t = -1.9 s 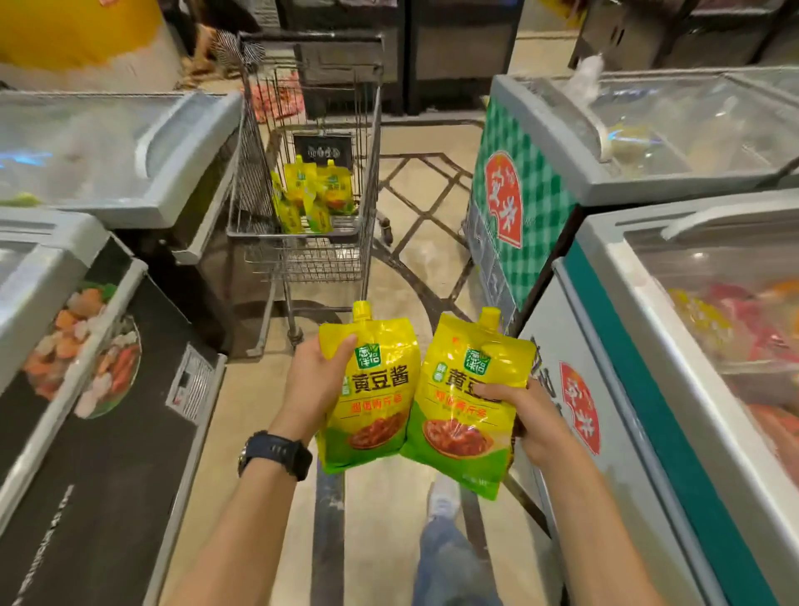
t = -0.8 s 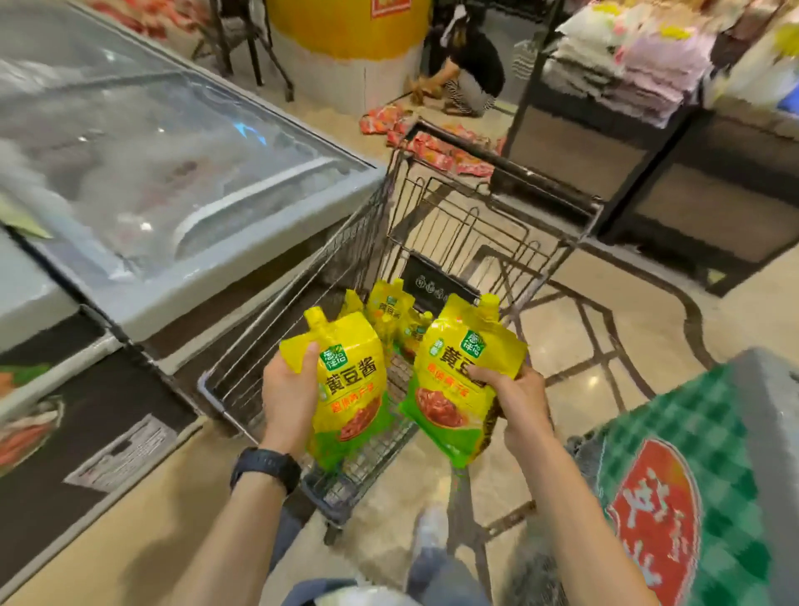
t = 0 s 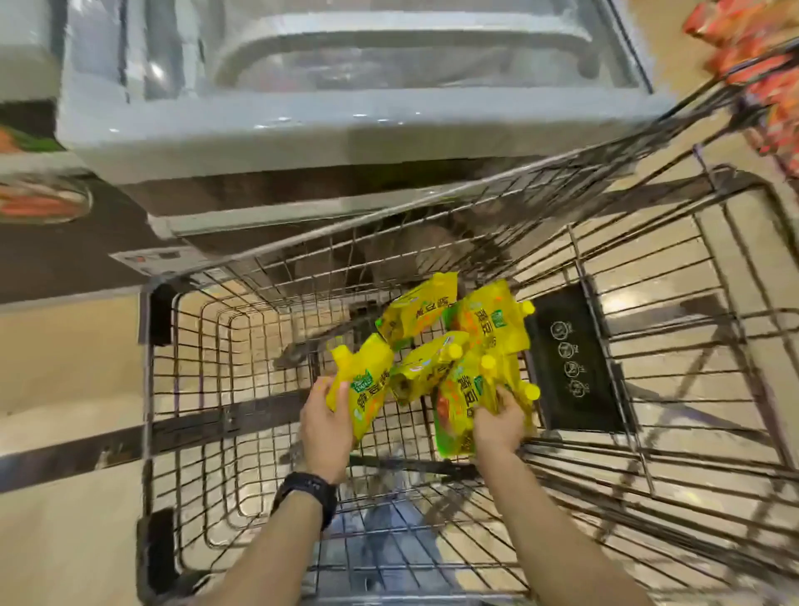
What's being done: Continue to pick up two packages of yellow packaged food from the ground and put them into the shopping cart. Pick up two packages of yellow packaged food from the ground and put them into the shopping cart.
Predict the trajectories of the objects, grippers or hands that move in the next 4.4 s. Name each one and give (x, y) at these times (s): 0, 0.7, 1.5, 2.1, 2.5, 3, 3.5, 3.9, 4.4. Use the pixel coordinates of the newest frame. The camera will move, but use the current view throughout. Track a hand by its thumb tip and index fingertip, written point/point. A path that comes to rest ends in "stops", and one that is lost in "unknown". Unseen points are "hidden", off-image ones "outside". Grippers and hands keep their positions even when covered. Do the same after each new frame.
yellow soybean paste pouch: (362, 382) (346, 455) hidden hidden hidden hidden hidden hidden hidden
yellow soybean paste pouch: (472, 400) (459, 471) hidden hidden hidden hidden hidden hidden hidden
left hand: (346, 380)/(345, 388) (286, 382)/(240, 343) unknown
right hand: (473, 415)/(487, 391) (408, 361)/(436, 313) unknown

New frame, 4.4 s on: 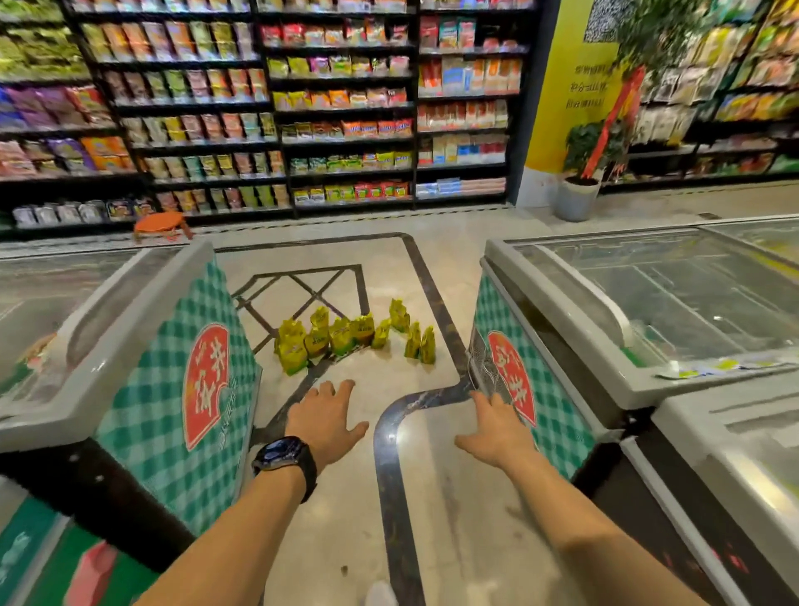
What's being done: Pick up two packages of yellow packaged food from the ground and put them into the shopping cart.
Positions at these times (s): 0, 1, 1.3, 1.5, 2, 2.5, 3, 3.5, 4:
yellow soybean paste pouch: (412, 341) (412, 341) (412, 341) (412, 341) (413, 339) (409, 346) (414, 320) (412, 252) (396, 215)
yellow soybean paste pouch: (427, 346) (427, 346) (427, 346) (427, 346) (432, 342) (438, 348) (443, 320) (443, 254) (425, 217)
left hand: (370, 418)/(352, 377) (399, 273)/(388, 270) (406, 290)/(397, 288) (408, 319)/(398, 316) (411, 334)/(411, 334) (411, 344)/(409, 334) (412, 306)/(409, 315) (413, 233)/(411, 250) (389, 197)/(395, 211)
right hand: (454, 437)/(472, 391) (425, 276)/(438, 277) (424, 293)/(437, 294) (422, 321)/(437, 322) (431, 339)/(433, 343) (430, 339)/(440, 346) (441, 314)/(441, 318) (440, 237)/(442, 252) (412, 198)/(422, 217)

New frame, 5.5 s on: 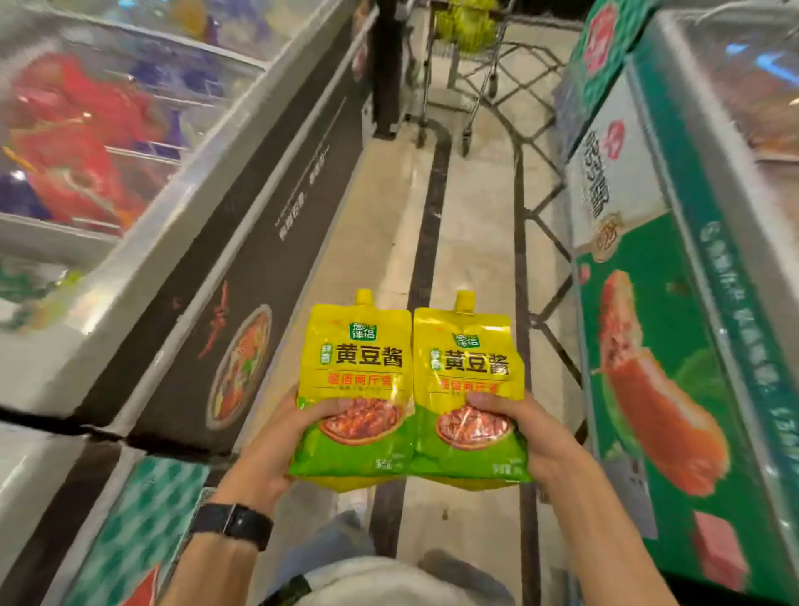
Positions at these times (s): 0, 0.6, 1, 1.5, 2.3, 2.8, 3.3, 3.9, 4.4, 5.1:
yellow soybean paste pouch: (356, 391) (474, 163) (514, 61) outside outside outside outside outside (489, 0) outside
yellow soybean paste pouch: (467, 396) (542, 177) (564, 84) outside outside outside outside outside outside outside
left hand: (356, 414)/(350, 380) (471, 176)/(465, 183) (515, 63)/(499, 95) outside/(525, 18) outside outside outside outside outside/(479, 13) outside
right hand: (464, 406)/(457, 381) (544, 178)/(526, 198) (561, 84)/(553, 106) outside/(570, 17) outside outside outside outside outside/(485, 2) outside

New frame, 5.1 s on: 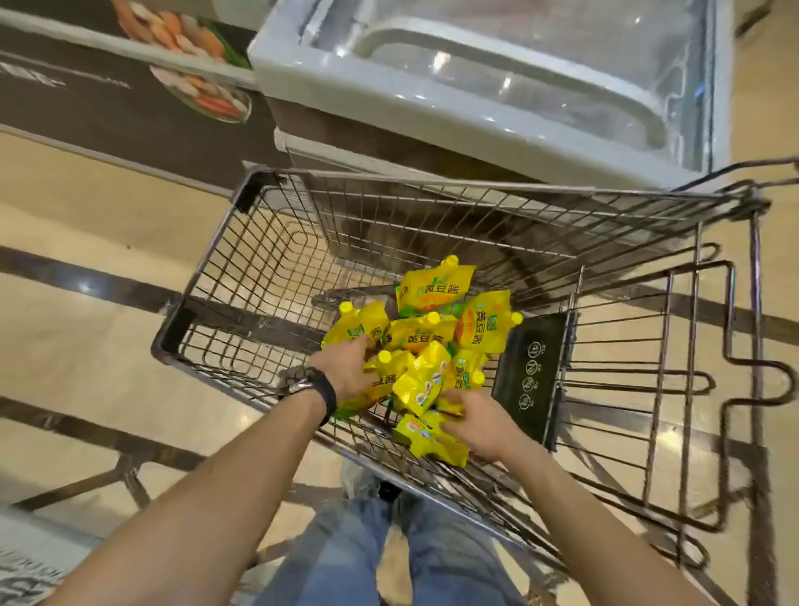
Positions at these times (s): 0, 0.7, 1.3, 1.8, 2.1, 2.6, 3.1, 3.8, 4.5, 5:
left hand: (380, 373)/(368, 343) outside unknown
right hand: (441, 426)/(438, 397) (131, 253)/(10, 104) unknown

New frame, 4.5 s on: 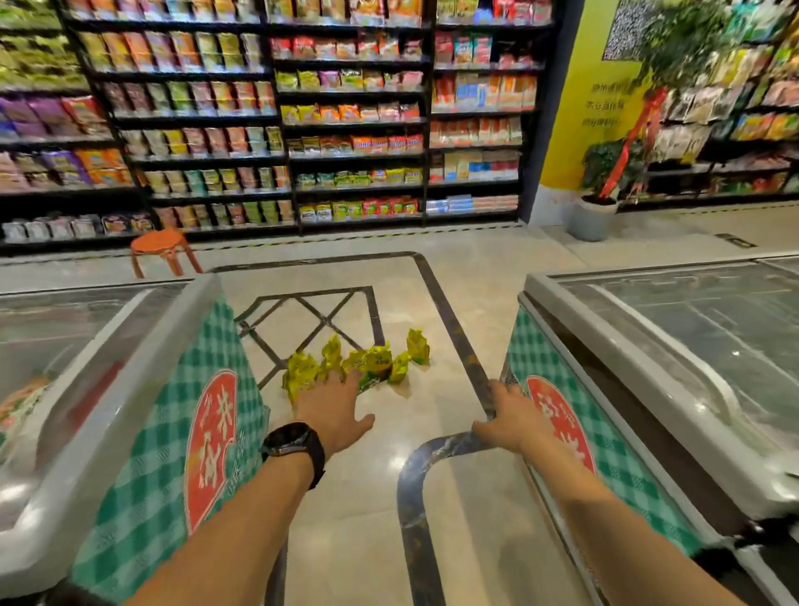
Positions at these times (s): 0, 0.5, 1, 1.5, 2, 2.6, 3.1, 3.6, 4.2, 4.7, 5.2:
yellow soybean paste pouch: (399, 367) (399, 367) (399, 367) (399, 367) (403, 366) (415, 346) (423, 299) (406, 242) (437, 225) (468, 312) (589, 547)
yellow soybean paste pouch: (418, 346) (418, 346) (418, 346) (418, 346) (418, 344) (433, 340) (449, 308) (434, 256) (443, 245) (428, 365) outside
left hand: (375, 413)/(358, 372) (374, 317)/(368, 299) (389, 309)/(392, 298) (395, 340)/(404, 334) (407, 358)/(410, 359) (413, 345)/(414, 340) (425, 287)/(426, 299) (404, 226)/(411, 245) (428, 213)/(452, 233) (460, 303)/(482, 323) (577, 500)/(621, 599)
right hand: (469, 425)/(485, 383) (438, 317)/(455, 299) (429, 304)/(444, 298) (425, 336)/(437, 331) (421, 347)/(422, 341) (429, 343)/(432, 340) (447, 303)/(450, 307) (428, 243)/(437, 259) (431, 230)/(453, 249) (421, 333)/(455, 380) (490, 549)/outside

